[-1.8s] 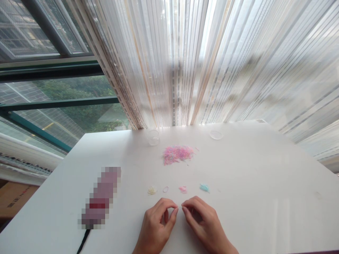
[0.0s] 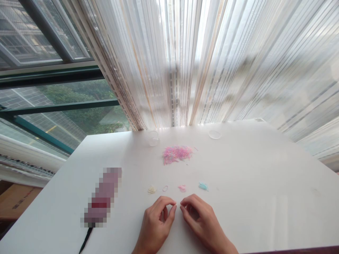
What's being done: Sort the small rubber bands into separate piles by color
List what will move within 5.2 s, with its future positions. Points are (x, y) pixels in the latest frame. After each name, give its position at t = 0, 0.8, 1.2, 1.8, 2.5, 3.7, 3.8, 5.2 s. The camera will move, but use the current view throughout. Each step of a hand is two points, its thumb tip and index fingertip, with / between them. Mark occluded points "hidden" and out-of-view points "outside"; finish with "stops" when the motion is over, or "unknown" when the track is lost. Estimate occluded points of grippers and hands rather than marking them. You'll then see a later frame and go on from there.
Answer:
yellow rubber band: (178, 205) (178, 205) (179, 206) (179, 206) (178, 207) (150, 192) (150, 192) hidden
left hand: (174, 208)/(176, 207) (176, 209)/(177, 209) (176, 209)/(177, 211) (176, 209)/(177, 211) (174, 209)/(175, 212) (147, 195)/(147, 194) (148, 196)/(147, 195) (182, 156)/(182, 155)
right hand: (184, 208)/(181, 209) (183, 208)/(181, 211) (183, 208)/(181, 211) (184, 207)/(182, 211) (184, 207)/(181, 207) (185, 208)/(181, 208) (185, 207)/(181, 208) (198, 152)/(197, 156)

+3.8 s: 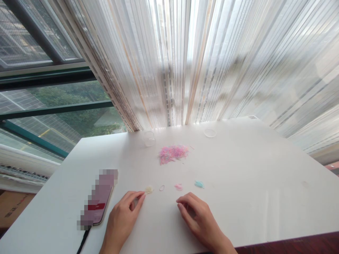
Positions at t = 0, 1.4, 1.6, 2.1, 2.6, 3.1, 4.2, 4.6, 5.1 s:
purple rubber band: hidden hidden hidden (178, 151) (182, 164) (185, 164) (180, 186) (182, 203) (179, 206)
purple rubber band: hidden hidden hidden hidden (183, 165) (184, 167) (173, 169) stops
left hand: (144, 197)/(144, 196) (178, 155)/(178, 155) (181, 154)/(180, 153) (176, 150)/(176, 151) (180, 165)/(181, 166) (182, 165)/(183, 167) (178, 189)/(177, 185) (181, 207)/(181, 201) (176, 209)/(177, 209)
right hand: (181, 205)/(177, 207) (193, 151)/(193, 154) (193, 155)/(192, 158) (193, 155)/(193, 158) (189, 165)/(188, 163) (188, 166)/(187, 168) (185, 178)/(183, 181) (185, 204)/(183, 208) (183, 207)/(180, 210)

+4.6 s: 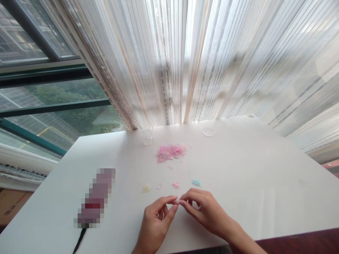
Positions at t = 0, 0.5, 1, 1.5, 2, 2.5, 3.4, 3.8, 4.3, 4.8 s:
purple rubber band: (179, 202) (175, 205) (176, 204) (177, 204) (175, 206) (159, 188) stops
left hand: (177, 206)/(177, 199) (172, 207)/(173, 207) (172, 206)/(173, 207) (172, 207)/(173, 207) (172, 207)/(173, 209) (155, 194)/(157, 190) (157, 192)/(158, 187) (157, 192)/(158, 190) (155, 192)/(157, 189) (158, 191)/(158, 190)
right hand: (181, 202)/(179, 206) (179, 206)/(176, 208) (181, 205)/(176, 208) (181, 204)/(179, 209) (181, 204)/(179, 210) (180, 206)/(177, 209) (180, 205)/(177, 209) (180, 205)/(177, 209) (180, 205)/(178, 209) (178, 175)/(176, 176)

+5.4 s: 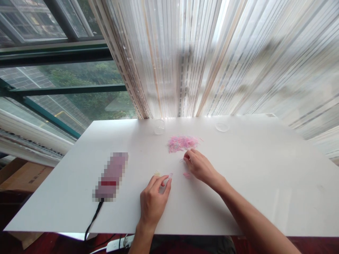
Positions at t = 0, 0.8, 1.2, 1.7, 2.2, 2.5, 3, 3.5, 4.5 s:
purple rubber band: (183, 159) (179, 162) (171, 178) (170, 176) (171, 175) (171, 175) (171, 175) hidden hidden
right hand: (186, 159)/(185, 161) (183, 163)/(182, 166) (177, 179)/(176, 183) (189, 190)/(185, 191) (192, 191)/(187, 193) (192, 191)/(188, 192) (193, 191)/(188, 192) (201, 173)/(197, 173) (207, 144)/(206, 147)

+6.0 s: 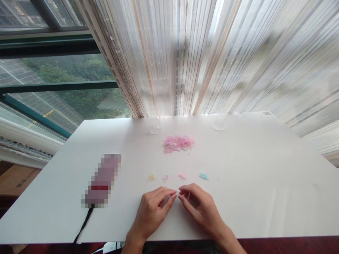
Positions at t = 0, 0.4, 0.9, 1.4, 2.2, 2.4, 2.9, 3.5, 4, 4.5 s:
pink rubber band: (178, 193) (177, 194) (177, 193) (177, 193) (184, 186) (188, 180) (188, 180) (178, 192) stops
right hand: (183, 197)/(179, 194) (182, 197)/(179, 198) (183, 195)/(180, 196) (184, 195)/(180, 196) (188, 188)/(185, 189) (192, 183)/(189, 184) (192, 183)/(189, 184) (184, 193)/(180, 196) (184, 193)/(179, 196) (182, 197)/(179, 195)

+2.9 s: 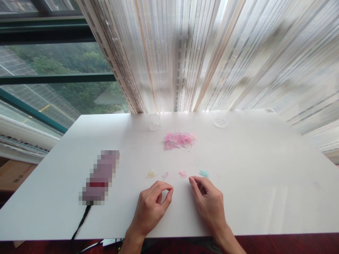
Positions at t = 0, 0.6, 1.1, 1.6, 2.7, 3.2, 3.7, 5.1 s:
pink rubber band: (189, 178) (178, 189) (177, 190) (176, 191) (177, 192) (177, 191) (176, 189) (188, 177)
right hand: (192, 180)/(190, 181) (184, 191)/(180, 193) (184, 191)/(179, 193) (182, 194)/(179, 192) (183, 194)/(181, 192) (183, 194)/(180, 191) (183, 192)/(180, 194) (194, 180)/(192, 179)

